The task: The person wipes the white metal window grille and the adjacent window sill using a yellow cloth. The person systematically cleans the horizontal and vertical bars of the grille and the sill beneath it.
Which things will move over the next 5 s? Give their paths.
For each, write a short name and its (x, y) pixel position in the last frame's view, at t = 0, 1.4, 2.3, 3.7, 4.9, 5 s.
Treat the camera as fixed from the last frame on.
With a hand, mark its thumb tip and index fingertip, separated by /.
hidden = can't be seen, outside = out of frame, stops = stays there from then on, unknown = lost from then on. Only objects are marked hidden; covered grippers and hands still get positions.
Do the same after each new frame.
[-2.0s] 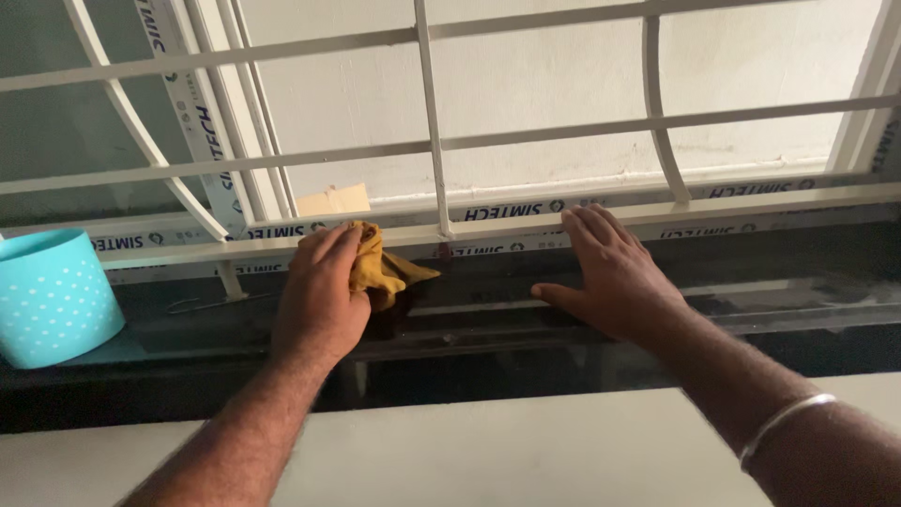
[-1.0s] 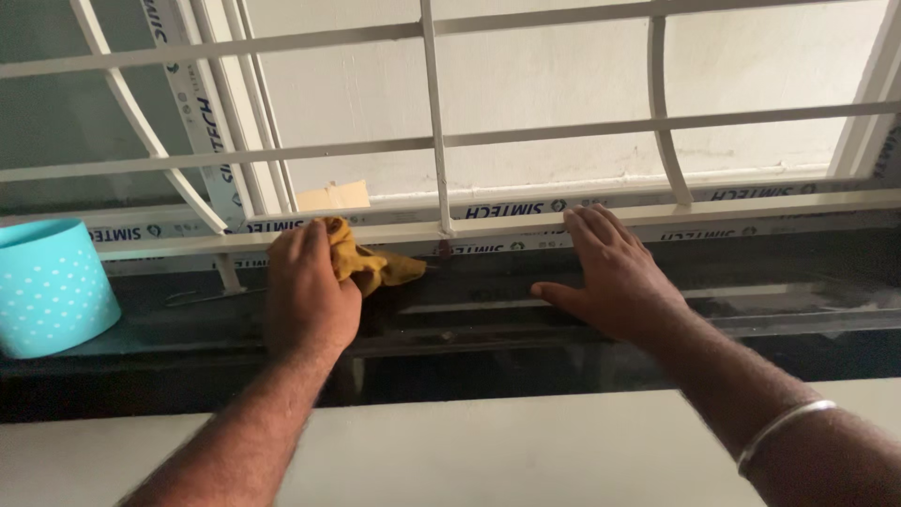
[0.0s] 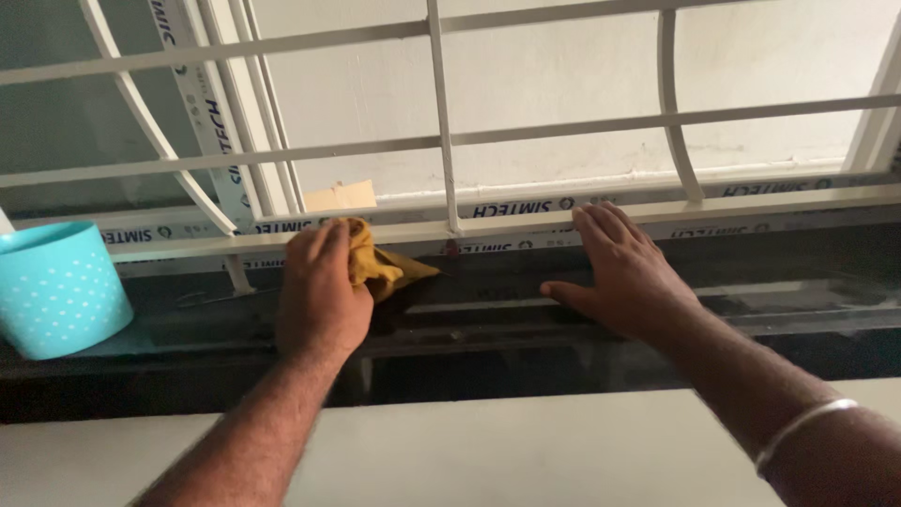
yellow cloth: (374, 263) (386, 258) (368, 252) (495, 285) (553, 213) (582, 207)
left hand: (350, 279)/(340, 226) (359, 275)/(369, 222) (350, 275)/(323, 215) (486, 298)/(493, 220) (422, 285)/(378, 213) (421, 285)/(376, 214)
right hand: (545, 296)/(579, 210) (548, 297)/(580, 211) (551, 293)/(586, 209) (484, 322)/(473, 237) (563, 239)/(566, 203) (586, 221)/(605, 199)

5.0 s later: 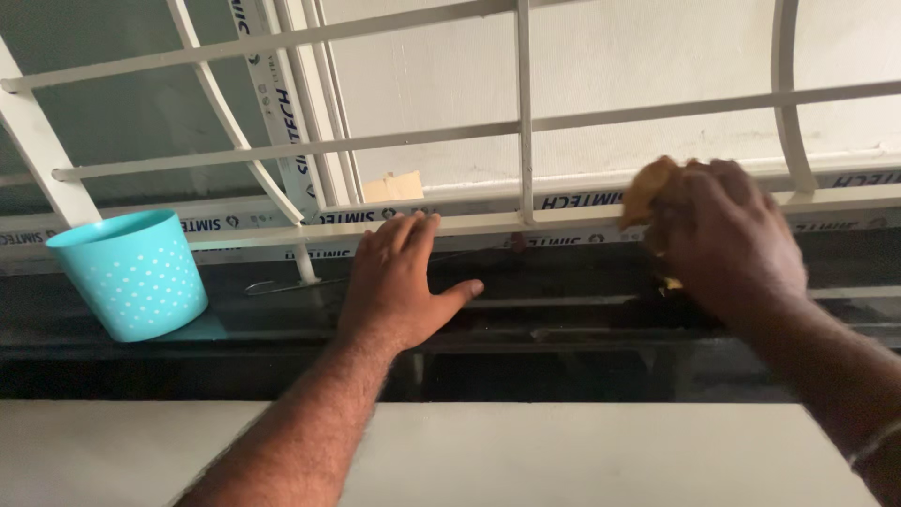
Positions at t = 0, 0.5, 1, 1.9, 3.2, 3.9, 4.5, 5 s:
yellow cloth: (655, 204) (547, 225) (701, 186) (619, 208) (623, 202) (634, 196) (598, 229) (550, 137)
left hand: (478, 289)/(431, 214) (489, 289)/(431, 207) (468, 282)/(426, 218) (468, 286)/(429, 218) (464, 282)/(427, 219) (461, 278)/(427, 217) (483, 284)/(423, 226) (485, 279)/(429, 231)
right hand: (660, 220)/(682, 196) (553, 271)/(543, 203) (691, 201)/(742, 177) (618, 238)/(621, 212) (629, 229)/(633, 188) (633, 224)/(645, 199) (617, 245)/(608, 221) (571, 153)/(546, 120)

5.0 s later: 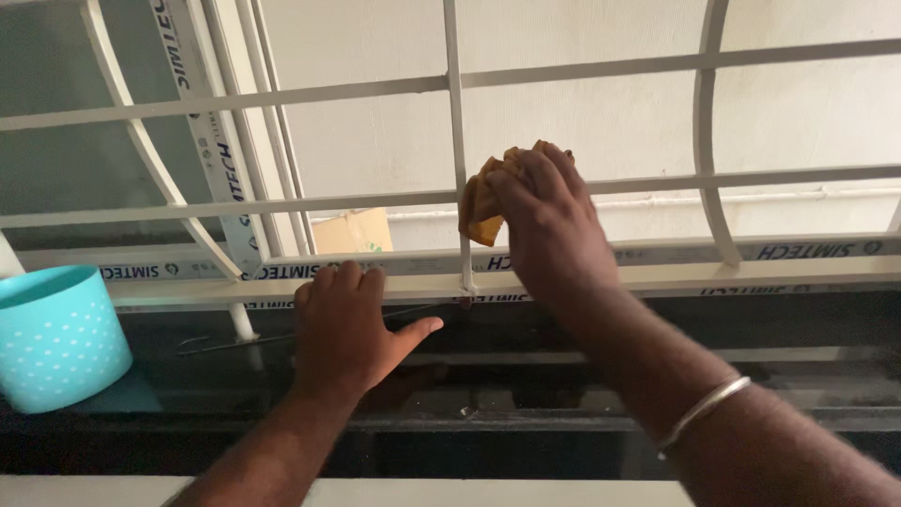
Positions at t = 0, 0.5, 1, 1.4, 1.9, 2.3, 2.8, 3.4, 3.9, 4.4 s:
yellow cloth: (496, 194) (582, 186) (556, 209) (512, 209) (492, 112) (560, 117) (583, 130) (494, 99) (448, 51) (389, 8)
left hand: (434, 333)/(378, 283) (456, 302)/(403, 222) (475, 256)/(408, 225) (472, 236)/(408, 238) (471, 245)/(411, 236) (470, 249)/(408, 242) (466, 268)/(408, 254) (469, 271)/(410, 242) (471, 295)/(410, 275) (467, 298)/(411, 273)
right hand: (516, 210)/(490, 177) (590, 199)/(586, 172) (572, 230)/(565, 182) (523, 214)/(517, 194) (506, 133)/(479, 83) (569, 123)/(567, 87) (581, 163)/(569, 108) (494, 74)/(488, 65) (439, 73)/(436, 5) (408, 41)/outside

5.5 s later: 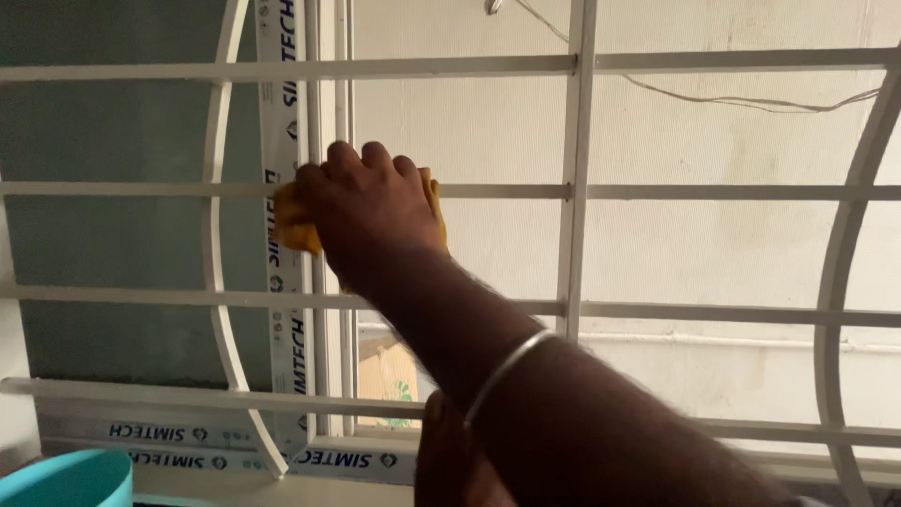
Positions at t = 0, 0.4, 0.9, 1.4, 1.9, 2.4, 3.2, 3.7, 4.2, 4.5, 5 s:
yellow cloth: (331, 211) (426, 299) (410, 328) (490, 194) (433, 276) (452, 281) (402, 330) (387, 272) (513, 317) (439, 269) (526, 204)
left hand: (573, 481)/(501, 416) (519, 495)/(457, 416) (498, 444)/(416, 358) (495, 244)/(483, 185) (438, 243)/(441, 190) (453, 248)/(444, 216) (389, 345)/(420, 288) (359, 268)/(376, 214) (499, 346)/(528, 293) (416, 288)/(434, 233) (498, 237)/(515, 170)
right hand: (343, 247)/(314, 186) (420, 303)/(397, 275) (427, 334)/(416, 294) (622, 316)/(670, 295) (599, 345)/(651, 340) (608, 344)/(652, 342) (611, 338)/(653, 332) (615, 333)/(655, 329) (629, 331)/(654, 331) (632, 311)/(656, 326) (633, 312)/(656, 324)

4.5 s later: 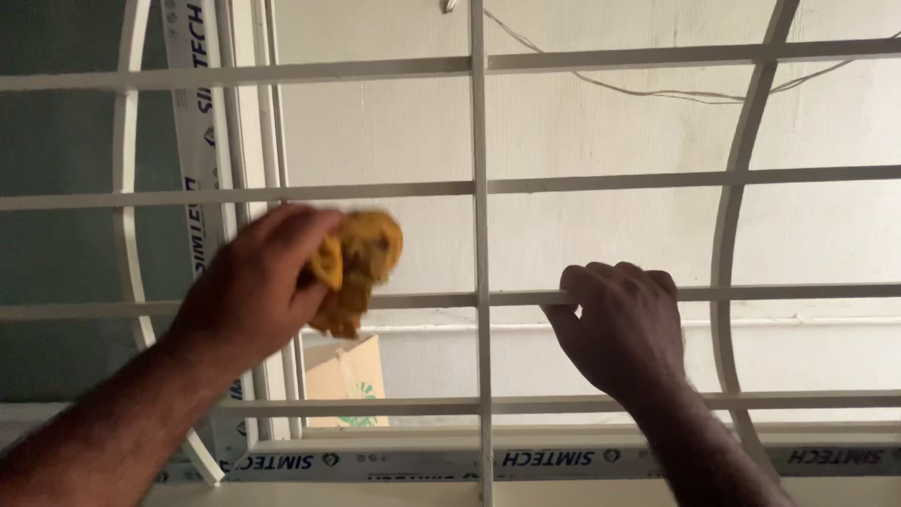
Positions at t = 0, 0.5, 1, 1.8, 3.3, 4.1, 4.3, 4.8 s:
yellow cloth: (352, 265) (431, 195) (375, 198) (390, 299) (478, 334) (488, 434) (484, 386) (437, 310)
left hand: (329, 284)/(343, 227) (408, 230)/(414, 161) (373, 218)/(370, 161) (387, 342)/(412, 291) (492, 375)/(494, 350) (510, 493)/(505, 482) (494, 413)/(498, 406) (444, 367)/(466, 350)

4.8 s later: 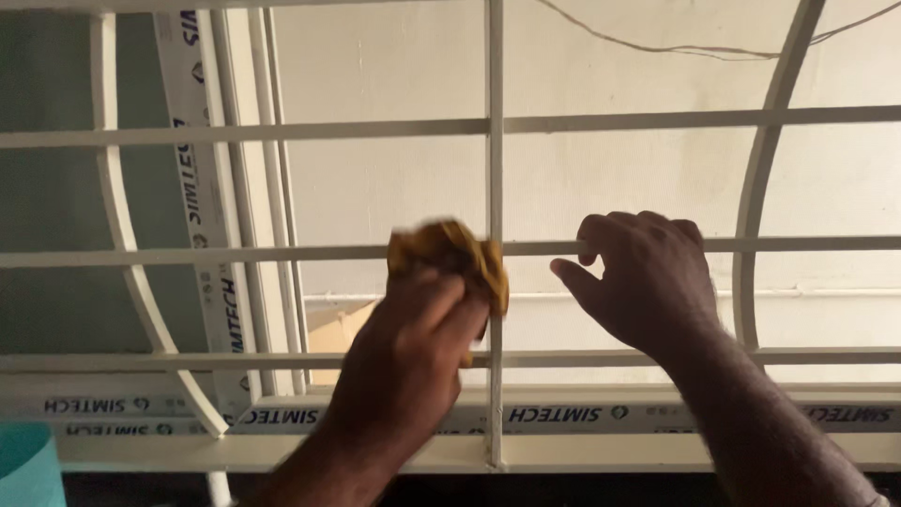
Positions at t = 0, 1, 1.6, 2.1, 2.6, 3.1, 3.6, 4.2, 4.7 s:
yellow cloth: (453, 268) (338, 194) (371, 219) (402, 257) (389, 237) (256, 299) (322, 353) (446, 435) (429, 448)
left hand: (460, 326)/(483, 308) (303, 242)/(332, 191) (324, 246)/(352, 187) (400, 301)/(419, 282) (365, 249)/(385, 232) (234, 344)/(271, 302) (311, 402)/(338, 372) (469, 468)/(463, 471) (415, 474)/(408, 392)
right hand: (557, 275)/(586, 271) (563, 261)/(588, 264) (568, 252)/(592, 263) (567, 252)/(590, 262) (567, 254)/(590, 257) (569, 252)/(592, 261) (572, 247)/(596, 256) (567, 254)/(595, 261) (494, 394)/(520, 287)

